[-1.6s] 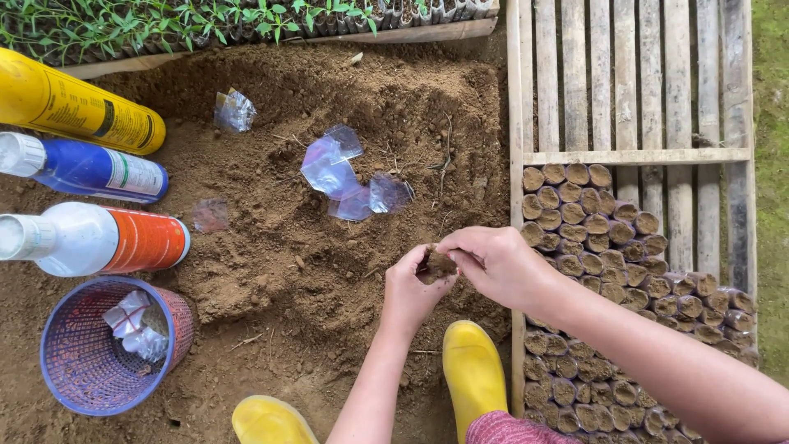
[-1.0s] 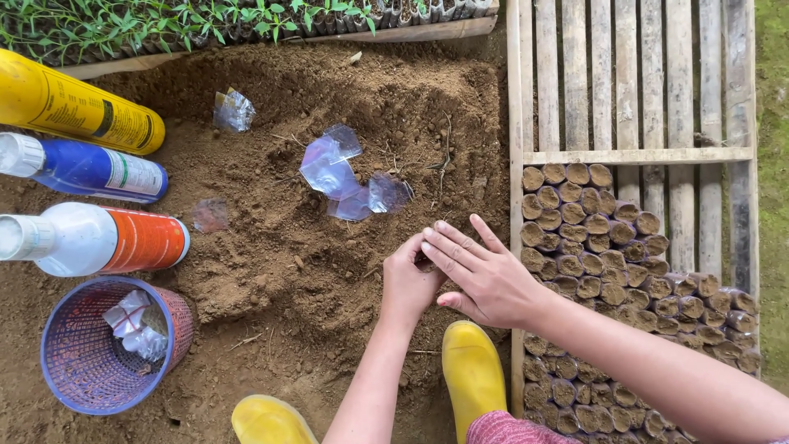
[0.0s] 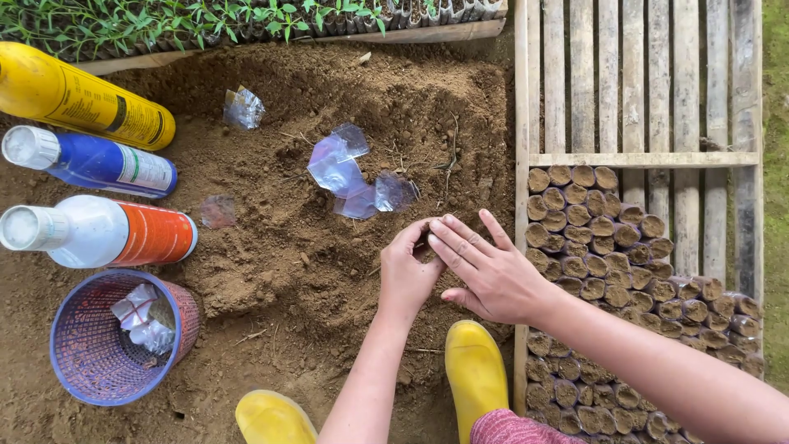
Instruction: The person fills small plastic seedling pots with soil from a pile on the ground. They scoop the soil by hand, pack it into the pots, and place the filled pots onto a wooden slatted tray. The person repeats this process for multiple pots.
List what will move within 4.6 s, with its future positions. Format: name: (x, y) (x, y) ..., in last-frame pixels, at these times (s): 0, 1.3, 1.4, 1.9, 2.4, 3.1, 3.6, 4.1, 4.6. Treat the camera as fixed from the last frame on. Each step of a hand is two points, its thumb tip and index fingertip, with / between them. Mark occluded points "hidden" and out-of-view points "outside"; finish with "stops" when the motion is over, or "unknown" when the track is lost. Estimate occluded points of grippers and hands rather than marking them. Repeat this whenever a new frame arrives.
soil-filled plastic seedling pot: (425, 250) (466, 228) (470, 225) (463, 207) (465, 184) (488, 198) (486, 241) (465, 269) (478, 270)
left hand: (448, 250)/(440, 218) (451, 248)/(442, 194) (452, 245)/(446, 195) (454, 223)/(455, 187) (472, 199)/(463, 167) (496, 214)/(490, 180) (499, 268)/(494, 224) (495, 288)/(492, 246) (507, 286)/(503, 247)
right hand: (438, 297)/(429, 238) (462, 247)/(457, 209) (465, 243)/(460, 209) (469, 220)/(463, 182) (467, 209)/(464, 165) (485, 236)/(494, 173) (485, 297)/(491, 229) (481, 335)/(484, 265) (500, 333)/(499, 263)

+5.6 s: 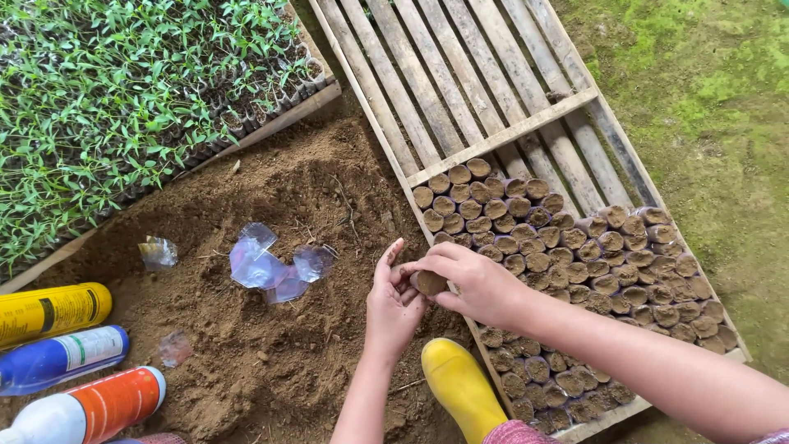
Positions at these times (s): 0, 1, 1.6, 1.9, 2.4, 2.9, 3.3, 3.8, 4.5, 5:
soil-filled plastic seedling pot: (429, 281) (437, 282) (441, 284) (445, 282) (449, 283) (449, 285) (449, 286) (458, 289) (478, 287) (571, 204)
left hand: (429, 293)/(397, 243) (446, 292)/(447, 262) (451, 294)/(452, 265) (457, 290)/(452, 264) (456, 291)/(460, 266) (460, 290)/(463, 267) (460, 294)/(459, 269) (464, 298)/(467, 270) (486, 302)/(474, 252) (494, 302)/(487, 263)
right hand: (433, 293)/(416, 268) (447, 304)/(435, 271) (450, 326)/(435, 272) (459, 316)/(447, 263) (455, 336)/(441, 283) (460, 326)/(450, 270) (456, 335)/(443, 281) (461, 312)/(458, 268) (493, 305)/(475, 282) (556, 214)/(561, 201)

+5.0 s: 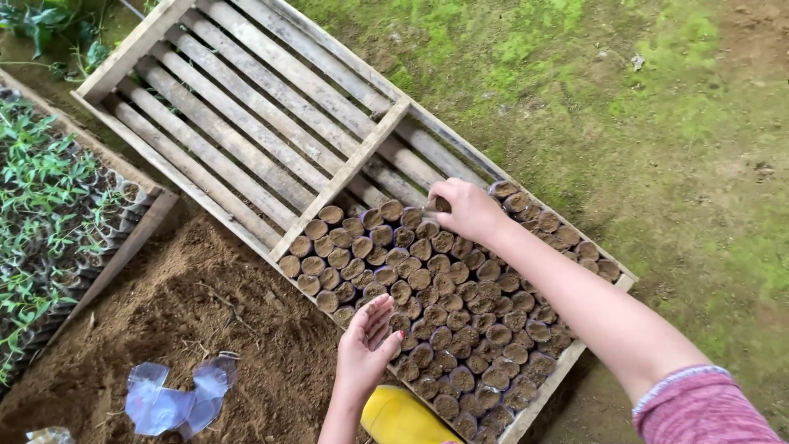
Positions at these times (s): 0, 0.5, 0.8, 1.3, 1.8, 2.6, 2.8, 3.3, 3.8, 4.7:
small clear plastic seedling bag: (216, 375) (216, 375) (216, 375) (216, 375) (216, 375) (216, 375) (216, 375) (216, 375) (216, 375) (255, 412)
left hand: (400, 334)/(384, 297) (397, 340)/(384, 307) (392, 343)/(382, 311) (386, 343)/(380, 316) (384, 345)/(379, 319) (373, 353)/(370, 327) (372, 354)/(368, 329) (364, 356)/(354, 336) (309, 377)/(308, 364) (316, 408)/(307, 391)
right hand: (432, 219)/(432, 204) (434, 221)/(423, 205) (428, 207)/(423, 211) (429, 211)/(422, 214) (426, 218)/(422, 211) (423, 210)/(423, 212) (421, 214)/(424, 210) (384, 242)/(371, 247) (394, 392)/(376, 384) (364, 410)/(357, 405)

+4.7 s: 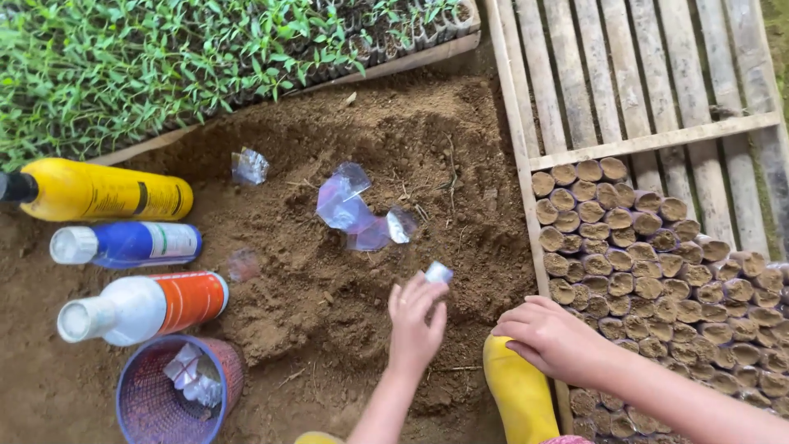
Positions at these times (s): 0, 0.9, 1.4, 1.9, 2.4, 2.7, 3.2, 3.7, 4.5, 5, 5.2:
small clear plastic seedling bag: (438, 275) (481, 350) (491, 344) (485, 332) (476, 267) (477, 262) (468, 259) (477, 271) (462, 254) (464, 214) (471, 189)
left hand: (445, 308)/(448, 289) (489, 355)/(466, 343) (492, 344)/(471, 327) (475, 336)/(462, 320) (464, 260)/(462, 255) (462, 273)/(458, 260) (466, 259)/(462, 257) (461, 260)/(458, 265) (454, 254)/(465, 236) (457, 220)/(460, 209) (435, 210)/(449, 196)
right hand: (505, 345)/(495, 336) (492, 346)/(483, 331) (484, 324)/(516, 341) (478, 324)/(495, 330) (469, 248)/(472, 264) (471, 257)/(487, 260) (468, 251)/(468, 260) (471, 253)/(471, 259) (470, 238)/(483, 244) (477, 211)/(493, 218) (495, 187)/(508, 199)

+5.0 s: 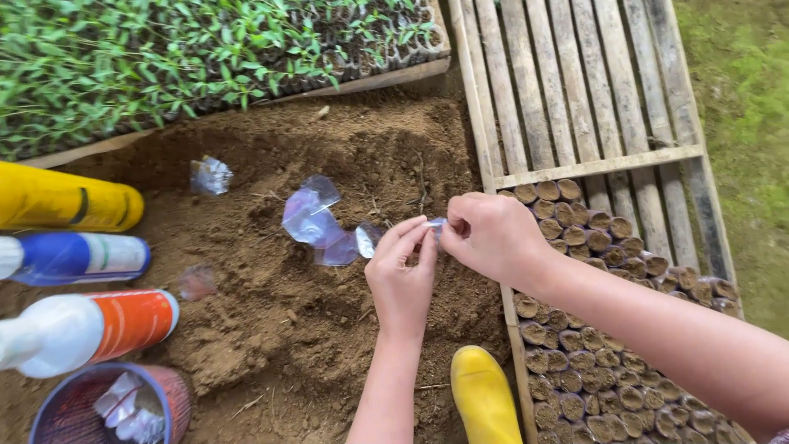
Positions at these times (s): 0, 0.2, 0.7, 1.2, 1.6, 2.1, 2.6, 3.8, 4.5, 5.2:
small clear plastic seedling bag: (436, 227) (446, 207) (419, 218) (415, 243) (413, 251) (413, 254) (417, 242) (417, 248) (414, 245) (421, 246)
left hand: (428, 234)/(431, 223) (406, 224)/(420, 210) (418, 211)/(401, 188) (404, 247)/(420, 241) (410, 258)/(412, 241) (404, 257)/(414, 243) (417, 252)/(417, 236) (419, 254)/(423, 235) (410, 258)/(416, 243) (418, 265)/(419, 246)
right hand: (447, 226)/(462, 233) (463, 203)/(476, 215) (424, 209)/(432, 208) (421, 244)/(415, 237) (457, 210)/(448, 190) (445, 227)/(440, 217) (429, 239)/(423, 233) (431, 245)/(425, 243) (439, 250)/(432, 232) (434, 243)/(428, 240)

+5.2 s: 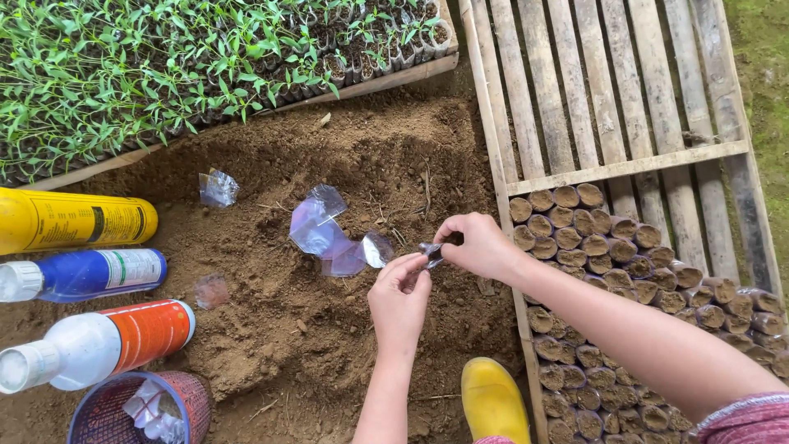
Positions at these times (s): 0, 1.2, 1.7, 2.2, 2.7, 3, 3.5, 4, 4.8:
small clear plastic seedling bag: (429, 255) (431, 271) (422, 269) (421, 269) (417, 273) (419, 265) (416, 267) (421, 268) (423, 269)
left hand: (426, 276)/(426, 257) (441, 275)/(434, 262) (436, 271)/(426, 257) (433, 269)/(423, 251) (439, 273)/(423, 254) (435, 271)/(422, 246) (433, 275)/(423, 248) (437, 276)/(424, 246) (441, 273)/(425, 244)
right hand: (442, 252)/(436, 249) (438, 261)/(429, 263) (439, 267)/(431, 270) (431, 260)/(427, 258) (449, 253)/(444, 247) (457, 262)/(446, 261) (439, 267)/(430, 253) (441, 265)/(427, 259) (447, 275)/(442, 271)

